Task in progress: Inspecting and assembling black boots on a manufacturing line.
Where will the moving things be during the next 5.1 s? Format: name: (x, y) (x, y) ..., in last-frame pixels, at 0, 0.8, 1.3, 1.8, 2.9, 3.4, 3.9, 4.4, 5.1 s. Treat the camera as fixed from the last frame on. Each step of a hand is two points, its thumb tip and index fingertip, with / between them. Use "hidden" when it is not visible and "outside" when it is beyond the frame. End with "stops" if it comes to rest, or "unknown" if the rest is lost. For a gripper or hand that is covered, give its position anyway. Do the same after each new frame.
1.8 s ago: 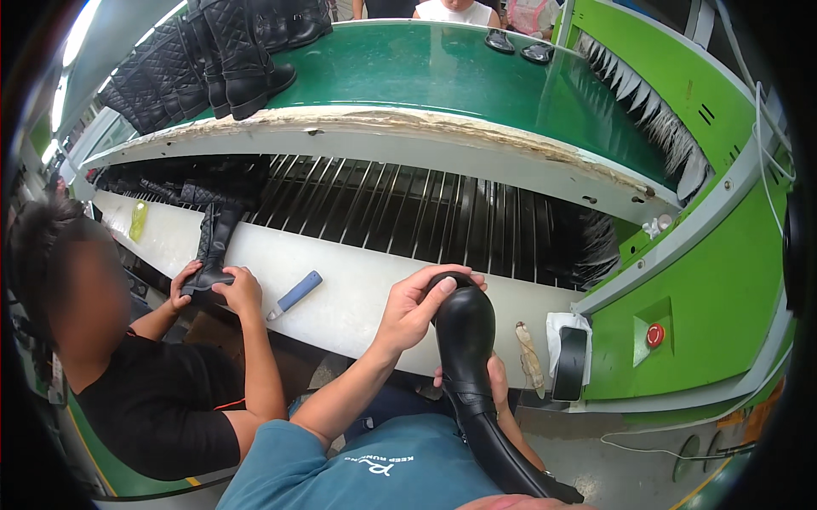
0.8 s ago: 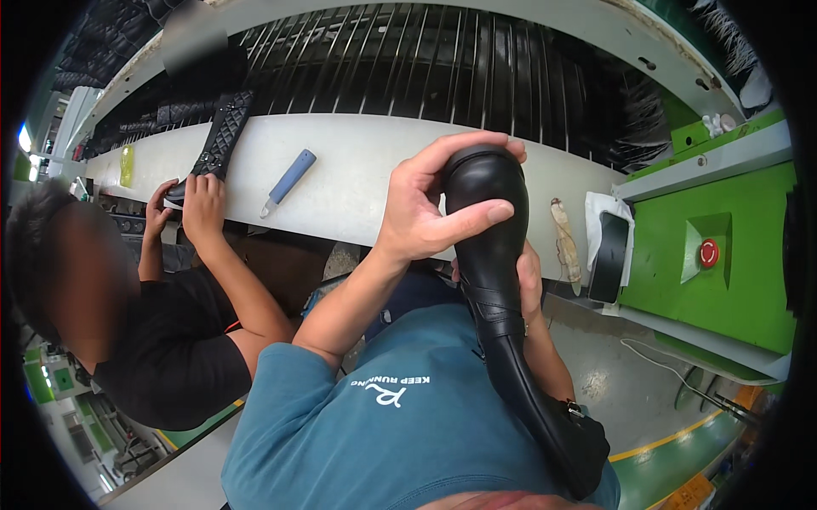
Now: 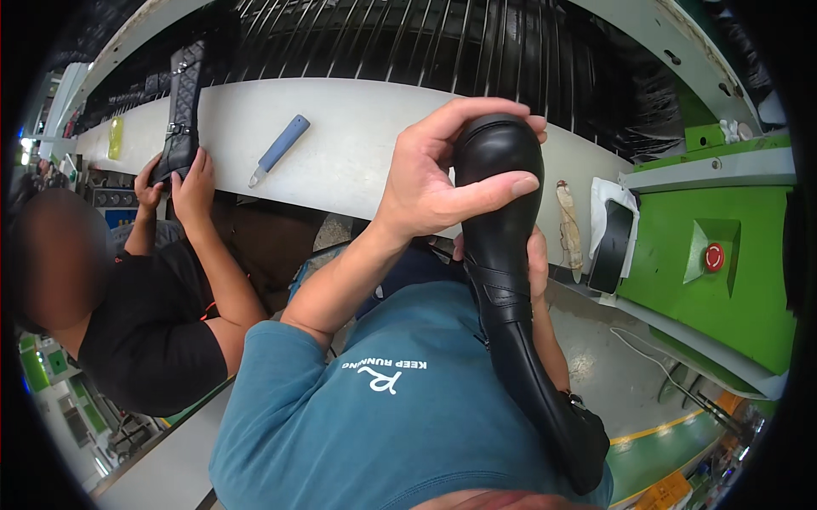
tall black leather boot: (504, 303) (511, 319) (517, 328) (504, 332) (478, 348) (466, 352) (466, 354) (473, 352) (521, 319)
left hand: (523, 180)/(524, 111) (542, 219)/(544, 136) (554, 229)/(558, 152) (521, 242)/(536, 157) (441, 267)/(442, 186) (403, 290)/(403, 214) (407, 300)/(418, 229) (393, 298)/(399, 236) (423, 279)/(428, 209)
right hand: (539, 227)/(475, 213) (562, 251)/(481, 217) (592, 242)/(515, 205) (551, 277)/(500, 214) (472, 289)/(464, 245) (442, 306)/(461, 255) (435, 309)/(456, 264) (502, 285)/(508, 258) (532, 260)/(528, 226)

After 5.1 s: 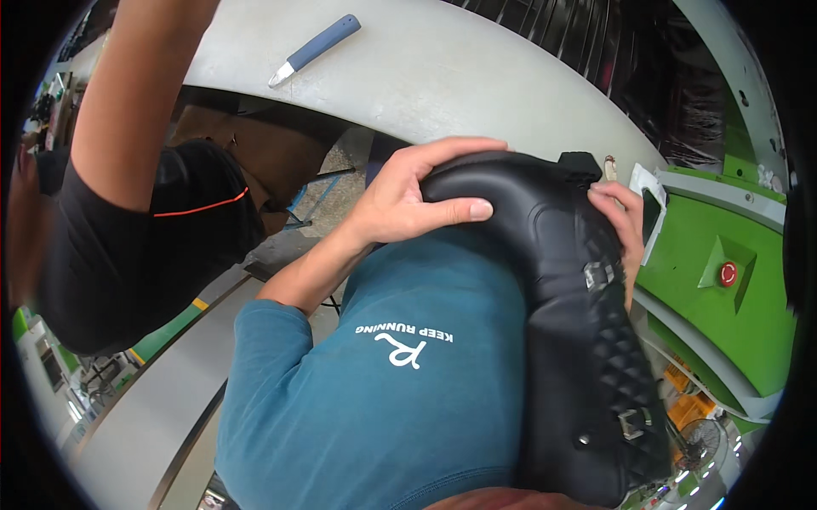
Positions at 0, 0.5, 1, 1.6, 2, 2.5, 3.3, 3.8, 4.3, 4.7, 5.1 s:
tall black leather boot: (571, 283) (557, 112) (561, 117) (619, 155) (640, 177) (609, 162) (570, 147) (572, 146) (566, 143) (569, 138) (574, 144)
left hand: (482, 220)/(497, 143) (470, 205)/(474, 146) (522, 221)/(523, 142) (593, 238)/(600, 168) (598, 264)/(626, 193) (552, 234)/(562, 189) (485, 222)/(502, 178) (497, 232)/(519, 180) (509, 215)/(510, 182) (501, 215)/(504, 181) (493, 214)/(502, 166)
right hand: (580, 224)/(587, 188) (610, 142)/(591, 166) (530, 215)/(558, 192) (562, 232)/(609, 215) (592, 245)/(623, 235) (555, 240)/(602, 190) (514, 232)/(546, 201) (521, 239)/(536, 224) (533, 224)/(553, 210) (530, 220)/(566, 188) (590, 165)/(602, 144)

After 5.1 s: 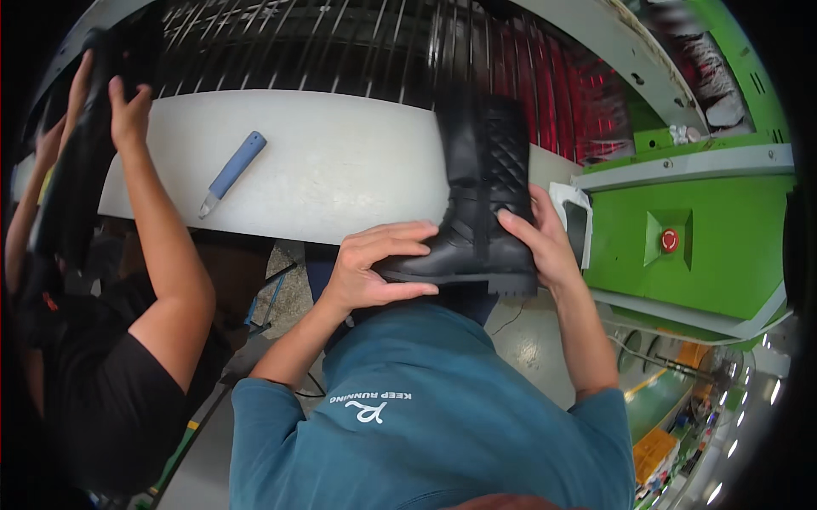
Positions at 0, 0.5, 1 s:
tall black leather boot: (485, 198) (552, 218) (574, 227)
left hand: (429, 286)/(424, 243) (447, 301)/(432, 234) (445, 305)/(447, 226)
right hand: (504, 211)/(512, 182) (567, 252)/(593, 206) (594, 257)/(615, 208)

